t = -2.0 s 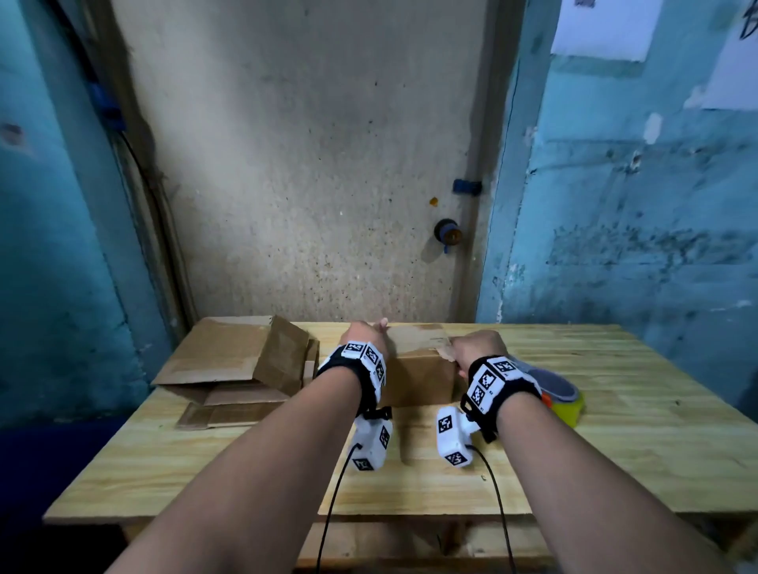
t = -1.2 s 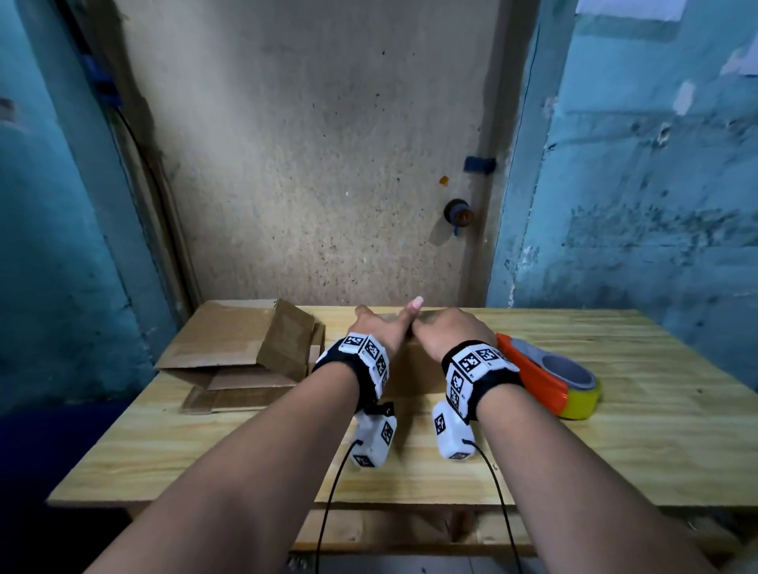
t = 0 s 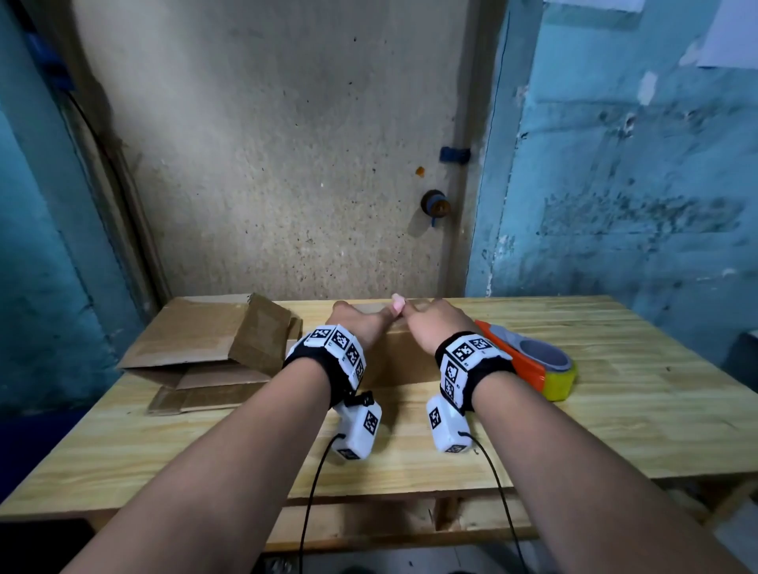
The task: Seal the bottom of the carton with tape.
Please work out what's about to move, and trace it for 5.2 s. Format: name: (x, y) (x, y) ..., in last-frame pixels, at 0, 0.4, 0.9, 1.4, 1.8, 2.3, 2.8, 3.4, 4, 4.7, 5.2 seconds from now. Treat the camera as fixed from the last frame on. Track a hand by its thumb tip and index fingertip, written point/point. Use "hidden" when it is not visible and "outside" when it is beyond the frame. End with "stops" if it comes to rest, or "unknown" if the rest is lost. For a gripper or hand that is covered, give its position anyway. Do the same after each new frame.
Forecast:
small brown cardboard carton: (400, 346) (398, 346) (400, 346) (401, 352) (396, 352) (383, 350) (370, 352) (378, 352) stops
left hand: (412, 289)/(359, 318) (365, 304)/(353, 319) (358, 299)/(345, 318) (392, 293)/(355, 311) (388, 293)/(348, 306) (370, 297)/(356, 302) (353, 290)/(336, 314) (375, 304)/(358, 314) (345, 284)/(332, 300) (359, 308)/(332, 303) (378, 318)/(348, 311)
right hand: (398, 291)/(422, 316) (407, 297)/(425, 318) (428, 309)/(428, 284) (412, 307)/(436, 307) (407, 298)/(413, 316) (395, 308)/(400, 311) (381, 297)/(389, 316) (375, 298)/(378, 311) (367, 296)/(381, 306) (383, 289)/(395, 302) (388, 295)/(387, 310)

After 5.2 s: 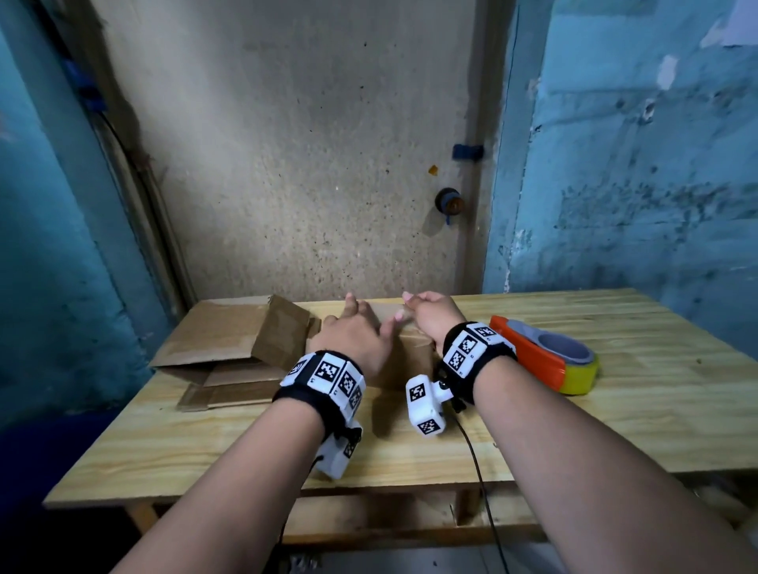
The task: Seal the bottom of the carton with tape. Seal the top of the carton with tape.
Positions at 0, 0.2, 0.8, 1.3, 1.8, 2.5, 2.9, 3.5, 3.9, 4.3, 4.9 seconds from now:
small brown cardboard carton: (396, 350) (402, 357) (400, 353) (398, 352) (394, 356) (397, 363) (393, 365) (392, 360) (397, 360) (419, 380) (389, 351)
orange tape dispenser with tape roll: (545, 355) (545, 355) (545, 355) (545, 355) (545, 355) (545, 355) (545, 355) (545, 355) (545, 355) (545, 355) (525, 354)
left hand: (394, 314)/(365, 309) (394, 311)/(363, 300) (392, 309)/(356, 300) (372, 307)/(365, 310) (395, 318)/(378, 323) (398, 319)/(400, 323) (396, 354)/(398, 316) (403, 338)/(397, 322) (389, 325)/(382, 329) (402, 318)/(393, 286) (491, 341)/(485, 343)
right hand: (403, 292)/(402, 307) (407, 304)/(418, 306) (410, 317)/(410, 304) (406, 312)/(411, 314) (408, 310)/(412, 318) (405, 315)/(396, 307) (394, 320)/(393, 309) (398, 342)/(392, 302) (417, 346)/(394, 307) (427, 333)/(435, 305) (504, 346)/(526, 349)

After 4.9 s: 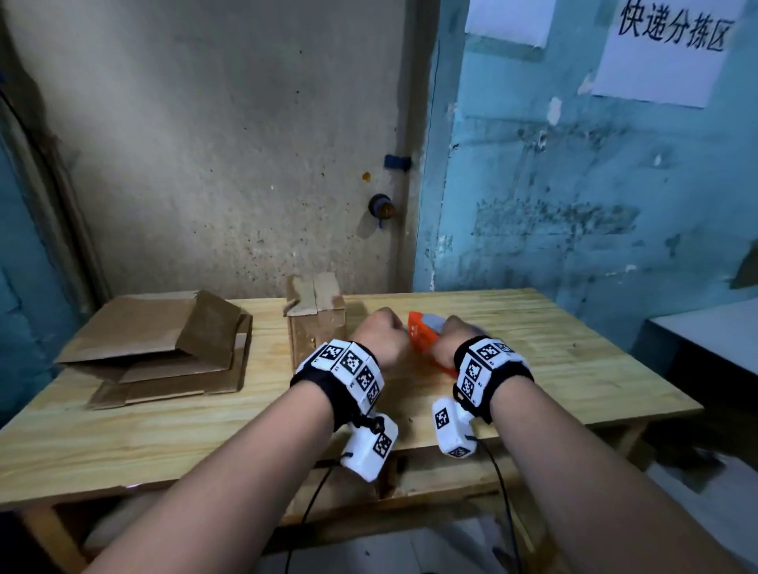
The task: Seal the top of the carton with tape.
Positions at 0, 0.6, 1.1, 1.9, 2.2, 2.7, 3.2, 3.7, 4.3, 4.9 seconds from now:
orange tape dispenser with tape roll: (436, 338) (397, 294) (358, 317) (348, 361) (346, 380) (347, 385) (352, 398) (360, 397) (345, 391) (339, 404)
left hand: (408, 329)/(404, 331) (377, 242)/(372, 274) (310, 274)/(313, 281) (306, 341)/(310, 341) (298, 357)/(305, 348) (293, 331)/(298, 334) (287, 316)/(290, 322) (306, 331)/(297, 335) (294, 315)/(288, 319) (273, 312)/(268, 318)
right hand: (420, 333)/(440, 336) (400, 306)/(407, 286) (362, 317)/(359, 298) (339, 359)/(357, 330) (339, 381)/(358, 349) (349, 390)/(366, 352) (351, 407)/(366, 368) (360, 411)/(376, 367) (344, 392)/(368, 369) (335, 405)/(362, 385)

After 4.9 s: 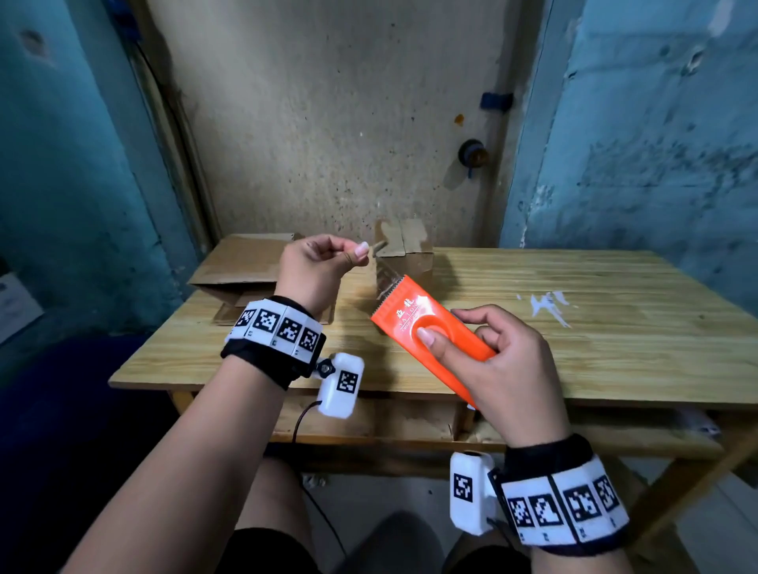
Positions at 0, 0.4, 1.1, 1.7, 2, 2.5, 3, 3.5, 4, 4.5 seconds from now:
orange tape dispenser with tape roll: (431, 336) (456, 333) (479, 336) (507, 307) (578, 295) (578, 326) stops
strip of clear tape: (381, 272) (385, 268) (388, 267) (477, 277) (539, 305) (425, 277) (415, 262) (403, 234) (401, 224) (396, 214)
left hand: (366, 249)/(362, 253) (356, 232)/(352, 238) (344, 214)/(335, 227) (490, 286)/(460, 286) (520, 285)/(498, 295) (407, 255)/(403, 259) (381, 247)/(374, 245) (371, 222)/(368, 225) (379, 215)/(375, 219) (376, 212)/(377, 213)
right hand: (428, 336)/(453, 323) (455, 333)/(478, 314) (479, 342)/(492, 322) (496, 299)/(528, 300) (567, 278)/(590, 280) (515, 258)/(460, 277) (452, 266)/(455, 265) (435, 223)/(445, 234) (427, 215)/(425, 219) (421, 212)/(423, 221)

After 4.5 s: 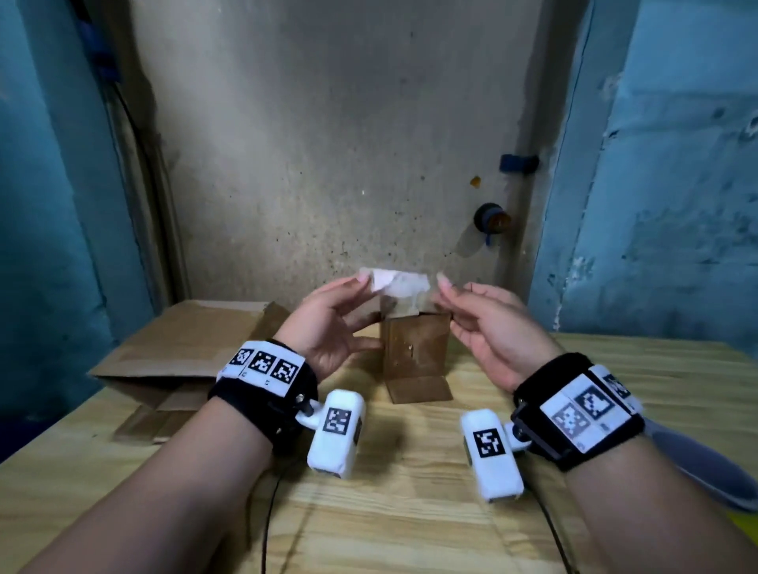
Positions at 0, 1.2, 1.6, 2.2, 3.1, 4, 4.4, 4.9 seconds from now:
strip of clear tape: (403, 284) (404, 310) stops
left hand: (374, 280)/(376, 280) (371, 310)/(371, 303) (371, 311)/(368, 311) (371, 307)/(366, 308) (375, 315)/(372, 315) (372, 309)/(364, 312) (369, 305)/(360, 309) (369, 302)/(361, 305)
right hand: (439, 283)/(441, 295) (447, 303)/(443, 303) (455, 309)/(451, 301) (453, 302)/(452, 295) (450, 306)/(458, 308) (454, 306)/(457, 309) stops

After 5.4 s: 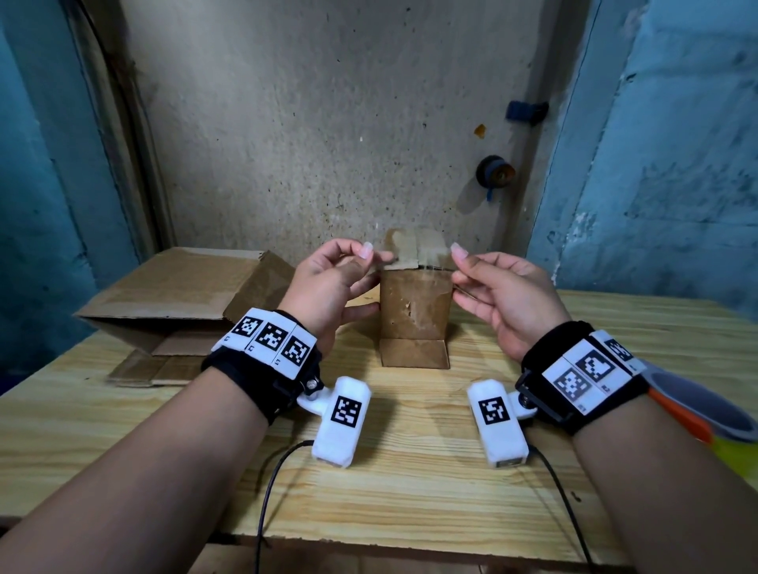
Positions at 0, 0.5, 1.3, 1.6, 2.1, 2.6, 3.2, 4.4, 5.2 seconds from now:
left hand: (374, 247)/(367, 251) (376, 256)/(365, 257) (380, 259)/(359, 250) (381, 263)/(353, 258) (374, 261)/(363, 267) (372, 260)/(341, 264) (371, 261)/(358, 267) (381, 264)/(383, 277) (375, 264)/(373, 284)
right hand: (459, 252)/(460, 259) (450, 258)/(458, 267) (447, 264)/(459, 270) (445, 263)/(456, 270) (442, 263)/(454, 269) (443, 261)/(455, 267) (442, 263)/(456, 269) (459, 260)/(457, 270) (461, 255)/(458, 262)

